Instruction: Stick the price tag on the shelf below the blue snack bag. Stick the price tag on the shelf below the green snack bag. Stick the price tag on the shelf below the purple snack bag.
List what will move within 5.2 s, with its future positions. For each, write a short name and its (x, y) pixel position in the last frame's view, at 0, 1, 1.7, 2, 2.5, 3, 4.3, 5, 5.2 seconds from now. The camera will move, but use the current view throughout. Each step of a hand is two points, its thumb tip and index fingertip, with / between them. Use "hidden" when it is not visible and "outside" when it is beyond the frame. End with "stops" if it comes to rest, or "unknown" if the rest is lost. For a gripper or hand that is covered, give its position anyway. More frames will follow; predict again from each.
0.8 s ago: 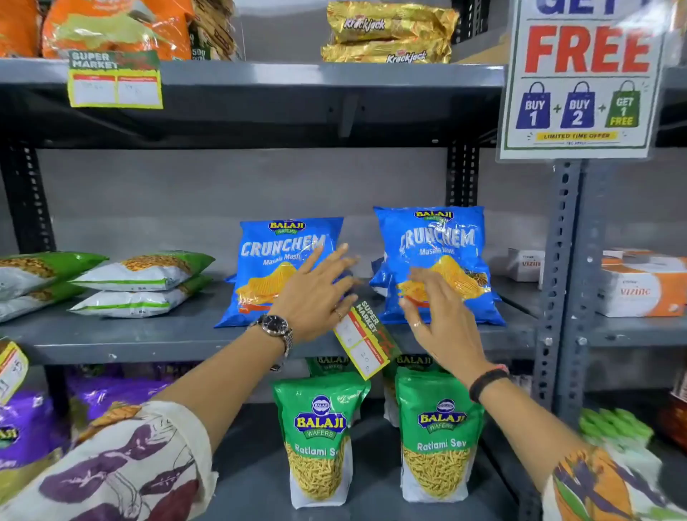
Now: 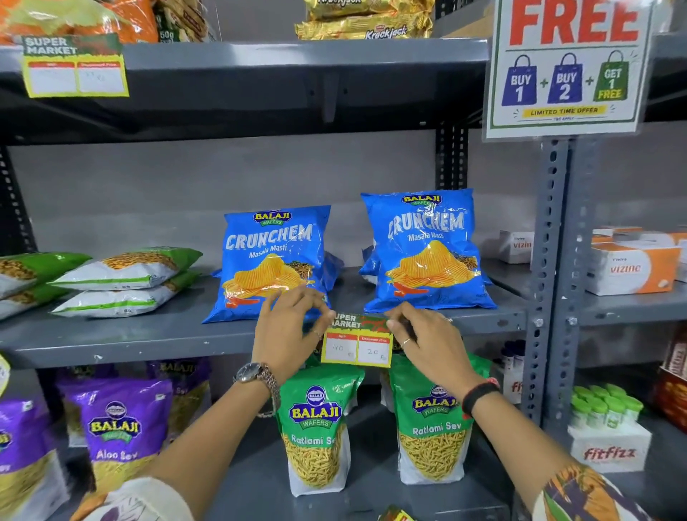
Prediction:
yellow supermarket price tag: (396, 516) (396, 516) (396, 516) (396, 516) outside outside stops
left hand: (332, 311)/(326, 314) (339, 324)/(319, 328) (325, 437)/(323, 438) outside outside outside outside outside outside
right hand: (391, 321)/(394, 325) (365, 325)/(389, 315) (427, 384)/(423, 374) (408, 507)/(402, 485) (399, 509)/(397, 509) outside (384, 509)/(378, 492) outside outside

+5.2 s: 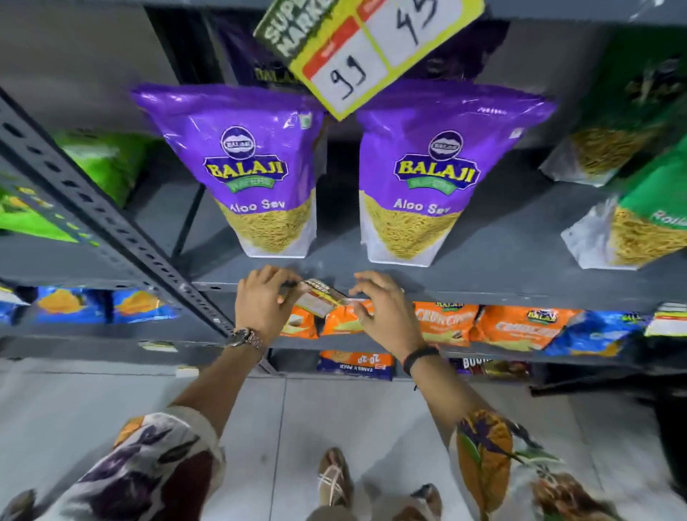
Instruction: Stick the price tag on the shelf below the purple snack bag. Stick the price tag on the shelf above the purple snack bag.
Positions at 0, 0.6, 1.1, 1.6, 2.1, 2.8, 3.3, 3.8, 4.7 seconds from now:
yellow supermarket price tag: (320, 298) (320, 299) (328, 312) (332, 305) (333, 306) (326, 324) stops
yellow price tag marked 99/45: (367, 39) (367, 39) (367, 39) (367, 39) (367, 39) (367, 39) (357, 36) (348, 95) (353, 43)
left hand: (305, 285)/(295, 285) (299, 275)/(295, 282) (305, 297)/(298, 296) (309, 290)/(298, 289) (313, 286)/(291, 296) (264, 111)/(279, 111) outside/(251, 8) outside/(267, 5) outside
right hand: (359, 305)/(354, 298) (353, 293)/(357, 288) (361, 306)/(365, 306) (363, 298)/(368, 300) (346, 288)/(363, 287) (443, 128)/(445, 118) outside (436, 19)/(442, 31) outside

